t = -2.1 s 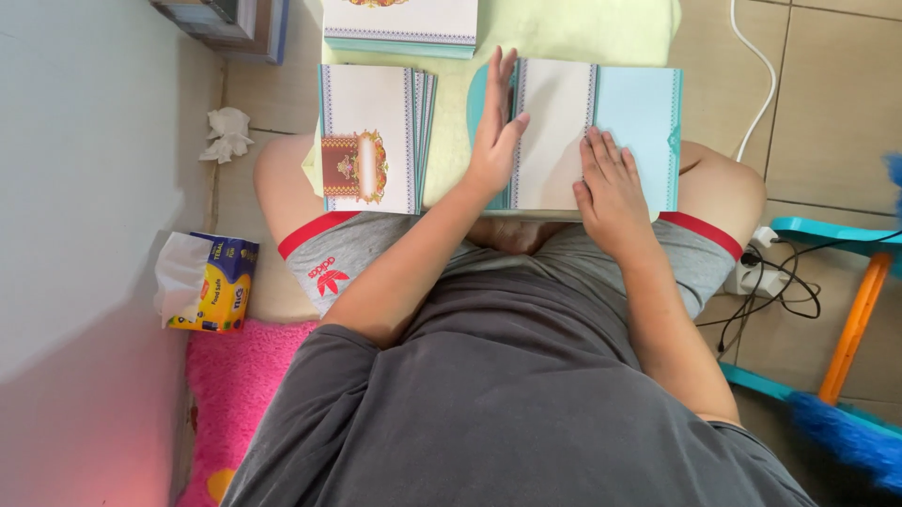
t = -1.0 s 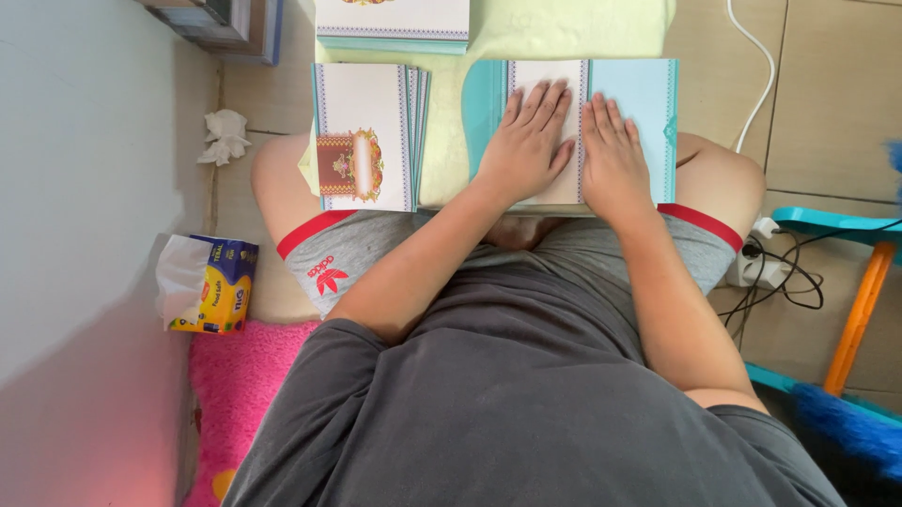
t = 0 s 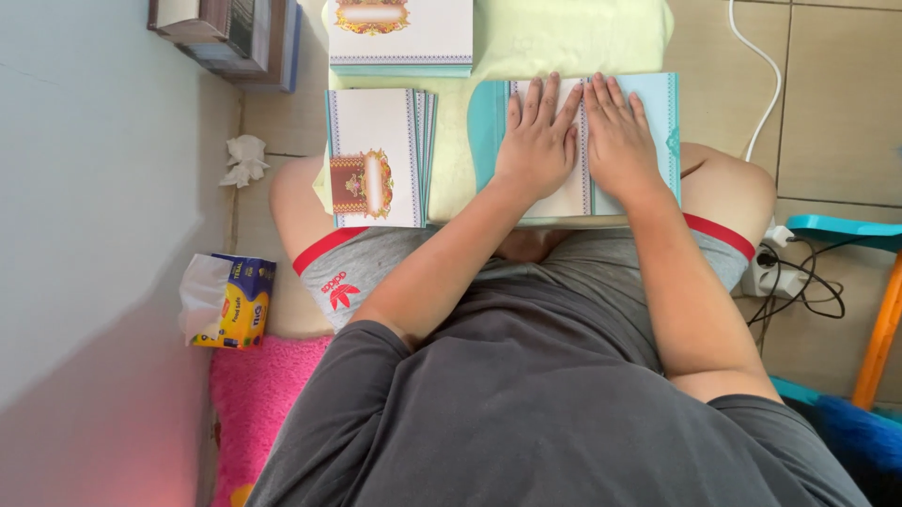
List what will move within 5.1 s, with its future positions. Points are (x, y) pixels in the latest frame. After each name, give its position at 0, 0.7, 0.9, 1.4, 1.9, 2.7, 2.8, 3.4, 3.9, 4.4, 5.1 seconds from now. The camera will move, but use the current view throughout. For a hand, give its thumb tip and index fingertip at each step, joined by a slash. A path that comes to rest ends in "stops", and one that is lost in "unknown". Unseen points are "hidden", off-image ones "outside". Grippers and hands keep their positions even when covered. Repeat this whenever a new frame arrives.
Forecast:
teal and white invitation card: (544, 146) (544, 146) (543, 147) (542, 146) (543, 144) (547, 142) (552, 138) (621, 121) (540, 144) stops
left hand: (573, 129)/(572, 82) (571, 127)/(565, 80) (573, 129)/(564, 80) (568, 126)/(562, 80) (568, 126)/(558, 78) (568, 132)/(570, 89) (572, 134)/(593, 95) (569, 114)/(562, 100) (555, 133)/(563, 97) (565, 131)/(564, 89) (563, 138)/(550, 99)
right hand: (591, 129)/(588, 89) (588, 127)/(584, 86) (587, 177)/(586, 134) (582, 127)/(585, 85) (588, 163)/(585, 122) (604, 181)/(620, 136) (604, 177)/(608, 142) (656, 166)/(691, 120) (591, 173)/(593, 137) (579, 194)/(573, 151) (583, 197)/(574, 155)

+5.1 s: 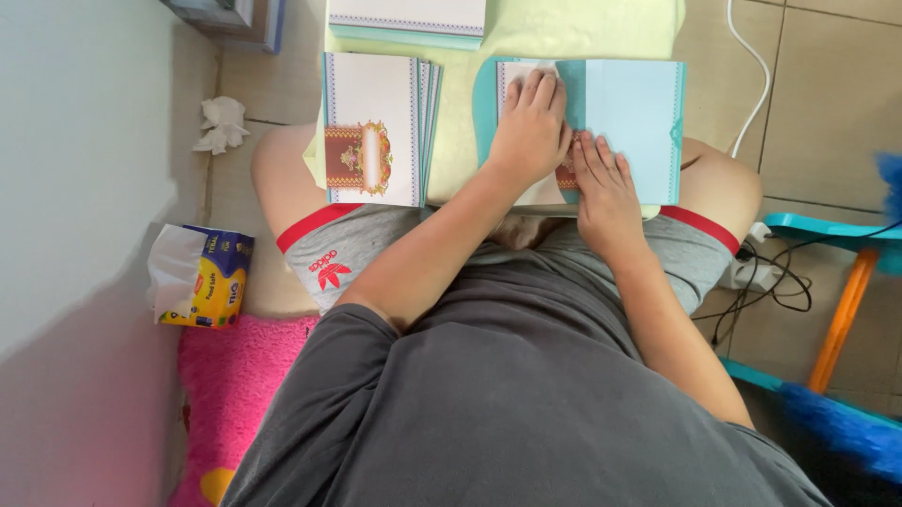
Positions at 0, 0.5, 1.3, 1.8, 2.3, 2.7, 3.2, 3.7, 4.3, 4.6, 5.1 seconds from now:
left hand: (565, 124)/(557, 83) (563, 122)/(560, 84) (565, 117)/(585, 96) (558, 115)/(580, 71) (567, 112)/(563, 77) (560, 117)/(554, 69) (559, 116)/(554, 66) (559, 113)/(551, 64) (554, 111)/(550, 60) (564, 123)/(569, 76) (547, 230)/(575, 180)
right hand: (582, 186)/(577, 142) (585, 156)/(580, 111) (610, 168)/(604, 116) (583, 170)/(576, 144) (575, 139)/(575, 99) (571, 163)/(574, 120) (572, 185)/(577, 141) (572, 146)/(574, 104) (575, 116)/(575, 75) (579, 194)/(580, 151) (618, 171)/(599, 156)

